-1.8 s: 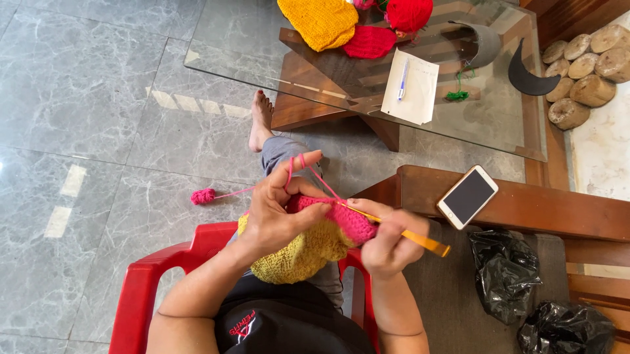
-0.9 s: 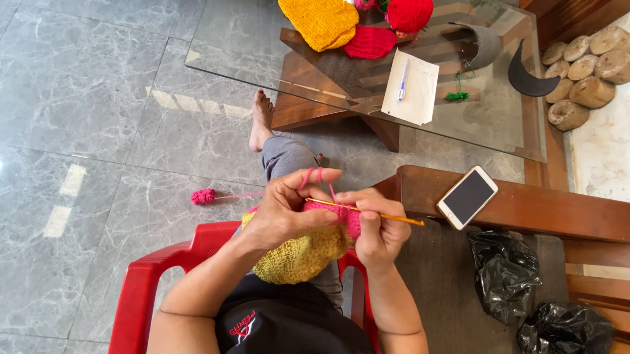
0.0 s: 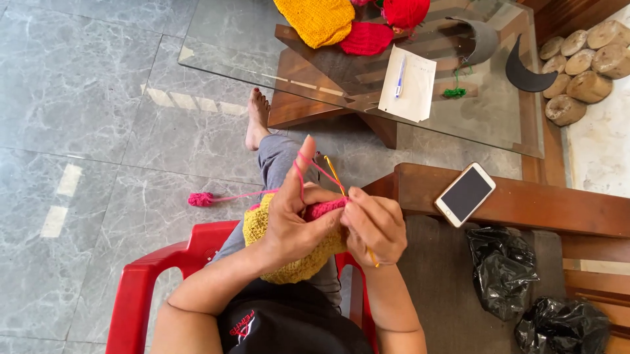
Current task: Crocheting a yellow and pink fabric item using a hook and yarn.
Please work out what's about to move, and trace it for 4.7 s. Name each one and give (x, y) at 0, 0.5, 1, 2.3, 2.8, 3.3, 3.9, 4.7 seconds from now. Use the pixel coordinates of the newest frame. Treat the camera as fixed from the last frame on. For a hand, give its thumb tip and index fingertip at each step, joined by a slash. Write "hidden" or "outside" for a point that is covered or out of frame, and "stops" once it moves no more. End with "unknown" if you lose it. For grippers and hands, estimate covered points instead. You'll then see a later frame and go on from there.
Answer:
orange crochet hook: (350, 207) (388, 234) (367, 206) (374, 219) (387, 237) (366, 213) (375, 204) (376, 197)
left hand: (346, 212)/(307, 144) (329, 221)/(321, 151) (340, 229)/(336, 164) (323, 211)/(292, 128) (325, 223)/(310, 135) (337, 217)/(309, 141) (325, 228)/(318, 155) (323, 220)/(319, 166)
right hand: (342, 216)/(344, 210) (391, 242)/(382, 226) (379, 208)/(365, 202) (377, 223)/(372, 214) (394, 244)/(387, 232) (370, 217)/(361, 211) (395, 203)/(378, 199) (401, 188)/(385, 191)

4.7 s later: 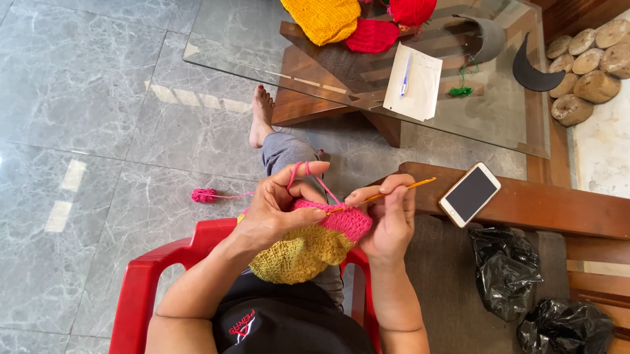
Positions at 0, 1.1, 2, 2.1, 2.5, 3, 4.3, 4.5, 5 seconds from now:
orange crochet hook: (380, 196) (362, 228) (375, 209) (375, 210) (379, 216) (372, 218) (387, 236) (396, 228) (381, 200)
left hand: (327, 218)/(324, 164) (321, 211)/(319, 164) (299, 173)/(297, 144) (301, 180)/(320, 182) (346, 211)/(299, 133) (330, 220)/(307, 140) (306, 211)/(325, 173) (315, 217)/(333, 181) (325, 204)/(332, 191)
right hand: (406, 187)/(390, 190) (362, 242)/(357, 221) (387, 201)/(375, 205) (391, 202)/(377, 206) (385, 222)/(380, 215) (380, 228)/(369, 212) (393, 245)/(379, 232) (413, 234)/(395, 224) (398, 196)/(384, 196)

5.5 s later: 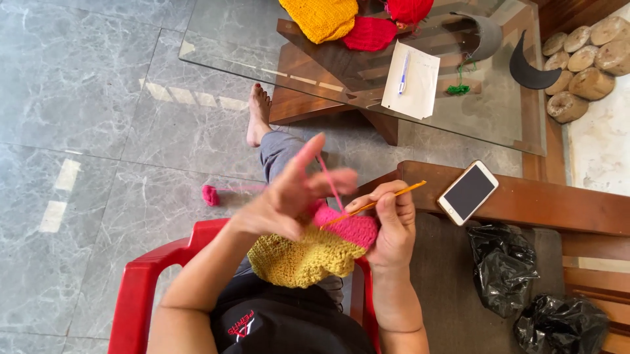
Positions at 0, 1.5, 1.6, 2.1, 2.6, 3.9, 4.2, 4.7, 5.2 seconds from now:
orange crochet hook: (373, 205) (378, 196) (380, 199) (388, 216) (373, 238) (322, 227) (329, 226) (306, 234) (295, 230)
yellow and pink crochet piece: (310, 248) (304, 246) (304, 247) (304, 247) (297, 243) (275, 260) (278, 254) (266, 253) (269, 241)
small pink yarn ball: (210, 195) (225, 196) stops
left hand: (292, 246)/(317, 131) (331, 224)/(326, 158) (331, 225)/(327, 160) (325, 216)/(323, 163) (321, 207)/(315, 160) (294, 237)/(300, 196) (266, 244)/(242, 229) (278, 235)/(273, 175) (281, 223)/(273, 177)
right hand: (389, 197)/(376, 199) (399, 191)/(389, 189) (404, 193)/(395, 191) (402, 218)/(394, 211) (365, 233)/(345, 222) (331, 227)/(326, 225) (346, 220)/(339, 221) (316, 233)/(312, 230) (286, 242)/(290, 231)

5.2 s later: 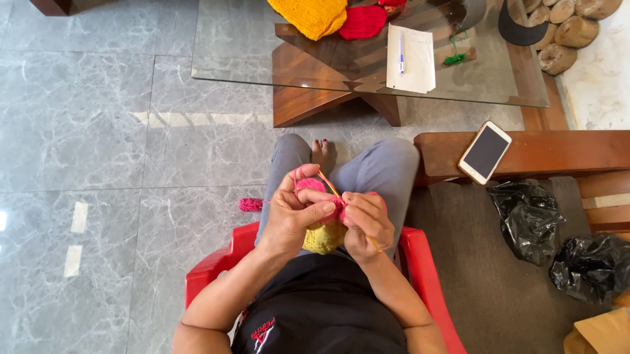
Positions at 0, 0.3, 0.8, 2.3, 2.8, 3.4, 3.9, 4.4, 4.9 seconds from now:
orange crochet hook: (349, 209) (349, 207) (361, 210) (374, 201) (384, 212) (384, 216) (361, 224) (372, 224) (388, 235)
left hand: (333, 207)/(315, 170) (335, 204)/(310, 163) (338, 218)/(325, 177) (318, 212)/(302, 147) (314, 182)/(328, 214) (316, 211)/(319, 210) (338, 215)/(320, 165) (332, 220)/(328, 173) (313, 220)/(330, 202)
right hand: (344, 221)/(345, 212) (343, 215)/(348, 209) (368, 216)/(363, 208) (392, 194)/(380, 197) (400, 206)/(386, 207) (403, 207)/(390, 209) (362, 231)/(354, 224) (380, 233)/(375, 225) (394, 239)/(387, 234)

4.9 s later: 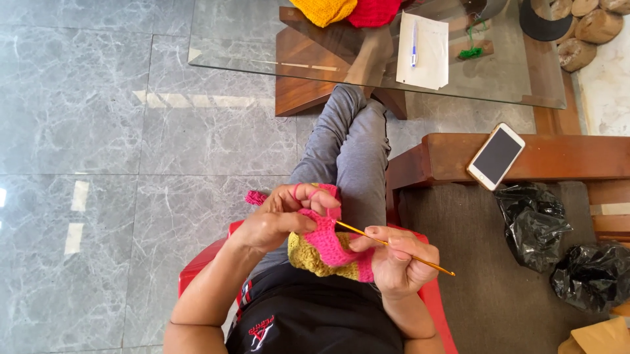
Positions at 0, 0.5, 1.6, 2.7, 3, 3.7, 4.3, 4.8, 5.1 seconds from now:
orange crochet hook: (395, 247) (392, 232) (346, 129) (345, 128) (346, 128) (360, 133) (359, 134) (361, 136) (363, 138)
yellow and pink crochet piece: (328, 244) (329, 249) (336, 203) (335, 180) (335, 175) (334, 181) (334, 188) stops
left hand: (315, 226)/(333, 208) (324, 244)/(331, 218) (335, 136)/(334, 132) (329, 139)/(328, 136) (331, 137)/(330, 135) (342, 142)/(341, 141) (340, 144)/(340, 143) (342, 145)/(341, 143) (347, 146)/(348, 145)
right hand: (401, 252)/(394, 246) (409, 233)/(395, 229) (400, 162)/(406, 149) (334, 70)/(343, 78) (334, 72)/(347, 77) (337, 78)/(353, 78) (337, 78)/(347, 84) (336, 78)/(346, 85) (334, 76)/(352, 74)

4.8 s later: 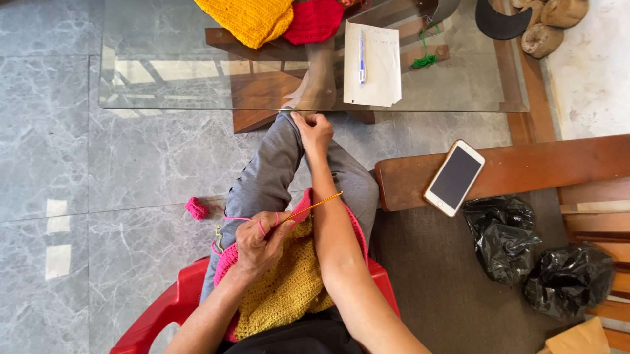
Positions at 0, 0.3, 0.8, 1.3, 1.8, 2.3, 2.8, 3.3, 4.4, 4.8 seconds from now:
orange crochet hook: (313, 206) (315, 210) (316, 210) (314, 205) (310, 243) (325, 299) (297, 317) (327, 305) outside (301, 318)
yellow and pink crochet piece: (283, 274) (283, 278) (284, 278) (282, 281) (292, 310) (267, 348) (269, 344) (255, 350) outside (256, 349)
left hand: (291, 219)/(290, 218) (297, 221)/(297, 220) (298, 221)/(297, 221) (296, 217)/(294, 215) (283, 243)/(283, 239) (280, 311)/(269, 273) (278, 321)/(259, 247) (262, 336)/(263, 277) (265, 323)/(266, 290) (278, 318)/(272, 289)
right hand: (292, 113)/(306, 117) (290, 111)/(312, 105) (292, 113)/(310, 111) (294, 114)/(302, 119) (313, 261)/(297, 236) (302, 294)/(299, 283) (286, 313)/(284, 304) (318, 307)/(309, 298) outside/(294, 342) (287, 321)/(279, 309)

